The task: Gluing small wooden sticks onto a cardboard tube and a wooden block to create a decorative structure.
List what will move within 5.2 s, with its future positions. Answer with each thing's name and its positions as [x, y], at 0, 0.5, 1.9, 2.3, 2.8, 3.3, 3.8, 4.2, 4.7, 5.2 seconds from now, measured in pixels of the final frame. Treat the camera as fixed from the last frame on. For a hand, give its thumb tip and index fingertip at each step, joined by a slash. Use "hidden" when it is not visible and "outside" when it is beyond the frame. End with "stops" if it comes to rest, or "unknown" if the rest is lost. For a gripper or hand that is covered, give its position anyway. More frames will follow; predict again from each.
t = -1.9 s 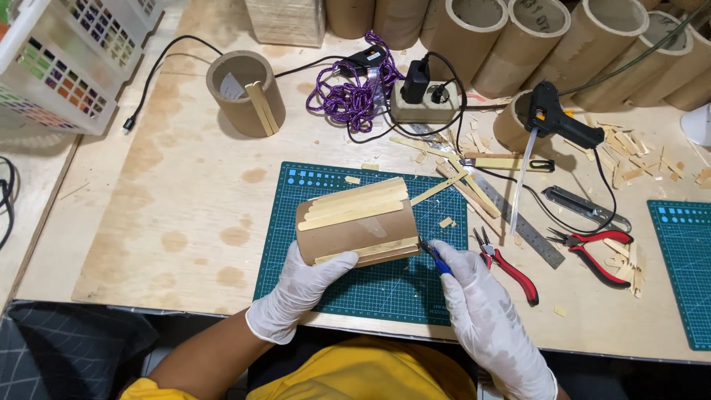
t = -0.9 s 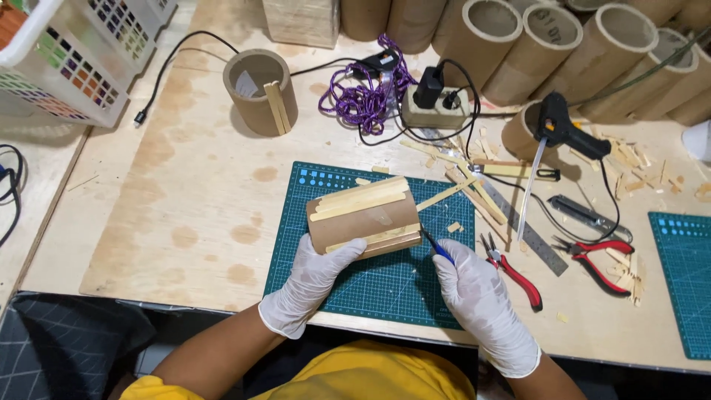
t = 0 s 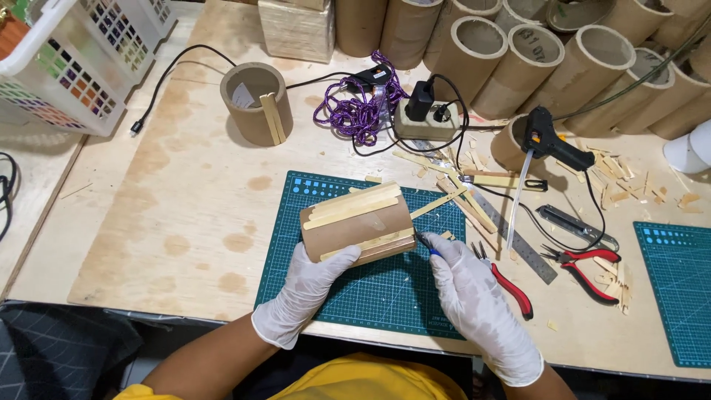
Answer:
cardboard tube with glued sticks: [358, 226] [356, 222] [341, 184] [334, 178] stops
blue-handled cutters: [431, 250] [430, 240] [548, 242] [553, 234] [571, 236] stops
black hot glue gun: [548, 139] [548, 139] [548, 139] [548, 139] [544, 133] [546, 130] [544, 131] [551, 131] [480, 187] [488, 196]
tan wooden craft stick: hidden hidden hidden hidden hidden hidden [465, 171] [454, 176] [452, 197] [446, 213]
brown wooden craft stick: hidden hidden hidden hidden hidden hidden [498, 190] [487, 185] [476, 178] [465, 172]
left hand: [355, 250]/[341, 216] [358, 250]/[345, 219] [354, 232]/[322, 216] [346, 244]/[331, 199] [419, 225]/[416, 210] [430, 216]/[459, 196] [467, 184]/[469, 183] [443, 188]/[455, 190] [447, 207]/[448, 197] [429, 236]/[435, 251]
right hand: [437, 267]/[428, 236] [424, 257]/[424, 246] [527, 252]/[555, 236] [539, 252]/[554, 235] [557, 162]/[569, 126] [576, 156]/[583, 124] [556, 163]/[552, 125] [565, 163]/[539, 136] [476, 221]/[476, 179] [483, 225]/[481, 183]

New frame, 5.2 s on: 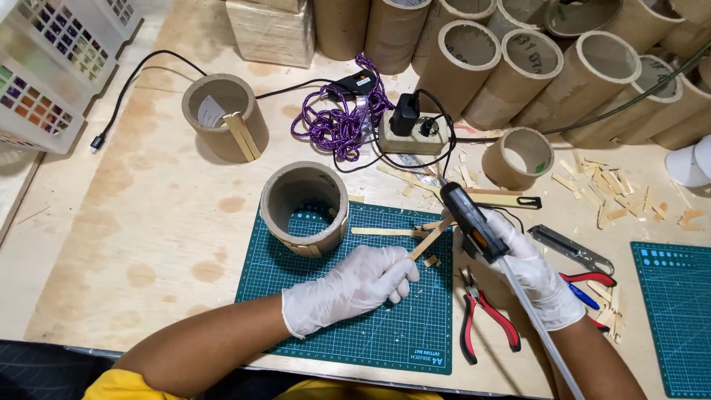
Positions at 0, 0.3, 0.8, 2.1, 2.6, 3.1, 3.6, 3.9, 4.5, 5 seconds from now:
black hot glue gun: [473, 222] [494, 228] [461, 256] [460, 247] [462, 249] [455, 255] [455, 260] [457, 256] [462, 255] [470, 254]
tan wooden craft stick: [429, 240] [421, 212] [419, 205] [416, 210] stops
left hand: [409, 265]/[416, 281] [395, 248]/[413, 255] [397, 246]/[414, 255] [394, 249]/[413, 254] [393, 253]/[411, 251] [392, 247]/[417, 254] [392, 249]/[417, 252] stops
right hand: [467, 253]/[467, 206] [476, 257]/[470, 208] [475, 266]/[450, 240] [472, 265]/[458, 255] [456, 263]/[446, 246] [481, 277]/[450, 245] [471, 279]/[451, 246] [485, 280]/[456, 249] [500, 288]/[470, 250] [501, 283]/[477, 248]

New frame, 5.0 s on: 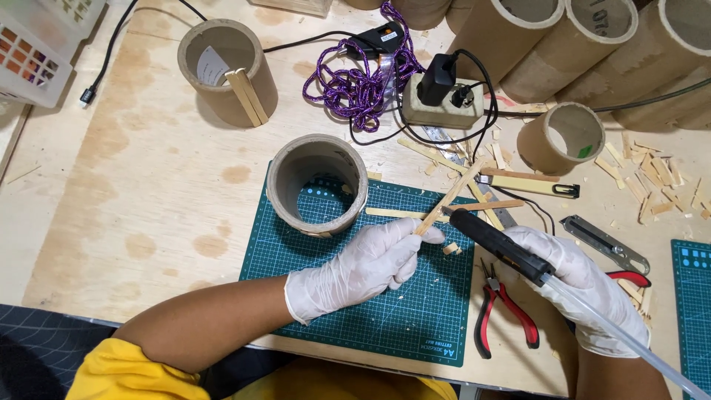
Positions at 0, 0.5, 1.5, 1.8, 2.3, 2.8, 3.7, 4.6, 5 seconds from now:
cardboard tube with glued sticks: [317, 186] [317, 186] [317, 186] [317, 186] [317, 186] [317, 186] [331, 187] [391, 213] [394, 216]
black hot glue gun: [501, 247] [507, 243] [495, 239] [498, 228] [588, 127] [591, 138] stops
tan wooden craft stick: [448, 199] [449, 201] [447, 194] [445, 185] [452, 195] [478, 238] [447, 240] [426, 245] [407, 241]
left hand: [416, 239]/[441, 238] [420, 241]/[443, 236] [420, 244]/[442, 223] [416, 229]/[438, 217] [424, 239]/[448, 230] [435, 276]/[462, 272] [352, 263]/[329, 225] [378, 251]/[373, 205] [374, 259]/[375, 208]
right hand: [534, 282]/[509, 240] [534, 274]/[509, 242] [524, 273]/[496, 229] [528, 258]/[506, 213] [591, 161]/[604, 128] [528, 234]/[529, 198] [532, 245]/[525, 250] [477, 244]/[466, 239] [465, 238]/[458, 228]

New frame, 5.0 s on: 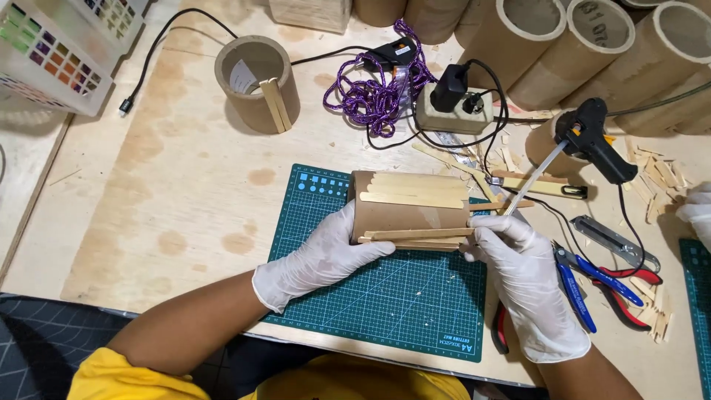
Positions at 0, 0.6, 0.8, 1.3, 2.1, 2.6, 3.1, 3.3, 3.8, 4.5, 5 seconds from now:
tan wooden craft stick: [422, 233] [424, 235] [423, 234] [420, 228] [420, 229] [418, 230] [411, 219] [404, 218] [392, 220] [390, 218] [390, 225]
left hand: [393, 246]/[393, 201] [395, 252]/[392, 209] [396, 252]/[392, 208] [397, 244]/[391, 204] [395, 244]/[393, 204] [387, 240]/[389, 200] [386, 231]/[387, 194] [394, 235]/[389, 195] [388, 237]/[386, 196] [384, 229]/[388, 187] [400, 234]/[404, 203]
right hand: [478, 229]/[471, 221] [476, 233]/[476, 222] [476, 232]/[474, 223] [471, 228]/[471, 220] [468, 232]/[473, 222] [468, 236]/[471, 230] [466, 226]/[460, 214] [444, 224]/[421, 218] [434, 220]/[403, 213] [427, 227]/[402, 217] [403, 250]/[404, 227]

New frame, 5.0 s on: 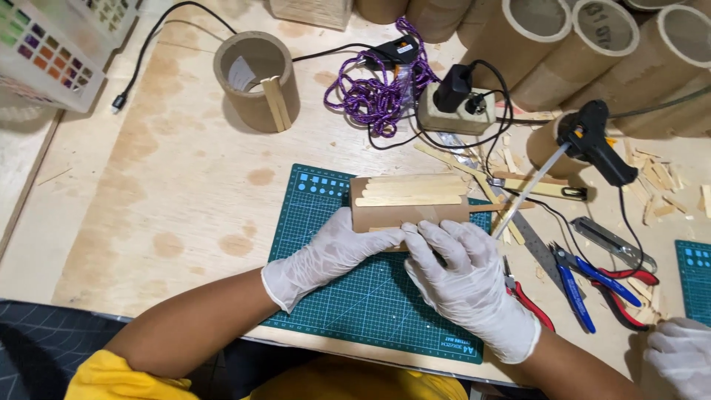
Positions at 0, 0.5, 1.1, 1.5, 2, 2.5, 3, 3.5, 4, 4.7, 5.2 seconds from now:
cardboard tube with glued sticks: [409, 209] [410, 209] [408, 212] [391, 212] [398, 225] [389, 216] [385, 216] [386, 213] [385, 213] [385, 214] [379, 212]
blue-handled cutters: [578, 278] [578, 278] [578, 278] [574, 274] [571, 272] [518, 297] [485, 270] [473, 273] [468, 262] [466, 250] [462, 237]
tan wooden craft stick: [394, 229] [418, 227] [415, 224] [420, 220] [420, 239] [416, 231] [414, 234] [410, 235] [406, 234] stops
left hand: [405, 238]/[408, 207] [401, 232]/[405, 202] [400, 228]/[407, 203] [382, 227]/[386, 194] [388, 243]/[391, 212] [377, 240]/[376, 198] [372, 246]/[373, 202] [372, 248]/[371, 201] [373, 246]/[371, 203] [384, 246]/[370, 205] [386, 241]/[372, 205]
right hand: [407, 254]/[409, 231] [433, 274]/[443, 229] [434, 273]/[441, 226] [569, 304]/[581, 289] [570, 300]/[583, 293] [552, 321]/[525, 306] [486, 294]/[469, 267] [481, 301]/[470, 268] [475, 288]/[462, 243] [472, 264]/[459, 236] [463, 242]/[453, 238]

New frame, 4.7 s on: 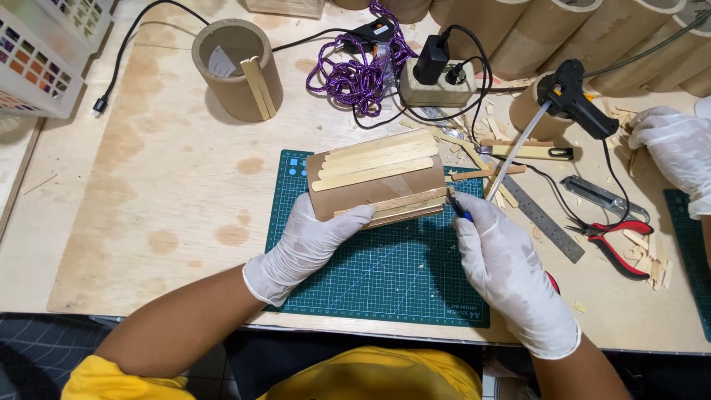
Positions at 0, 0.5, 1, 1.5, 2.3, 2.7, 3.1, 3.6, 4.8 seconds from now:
cardboard tube with glued sticks: [377, 181] [370, 178] [374, 180] [373, 179] [374, 178] [372, 179] [379, 179] [377, 177] [338, 162]
blue-handled cutters: [461, 209] [456, 199] [452, 201] [454, 202] [450, 196] [451, 198] [456, 192] [553, 214] [588, 240]
left hand: [379, 210]/[361, 176] [381, 204]/[363, 174] [385, 206]/[368, 180] [387, 207]/[370, 181] [388, 206]/[372, 181] [390, 208]/[370, 182] [388, 195]/[373, 170] [372, 204]/[363, 169] [456, 214]/[439, 211]
right hand: [468, 221]/[453, 196] [457, 204]/[447, 203] [453, 208]/[445, 194] [448, 209]/[448, 200] [445, 201]/[441, 186] [438, 198]/[444, 203] [448, 195]/[445, 216] [536, 218]/[559, 208] [598, 129]/[609, 88]

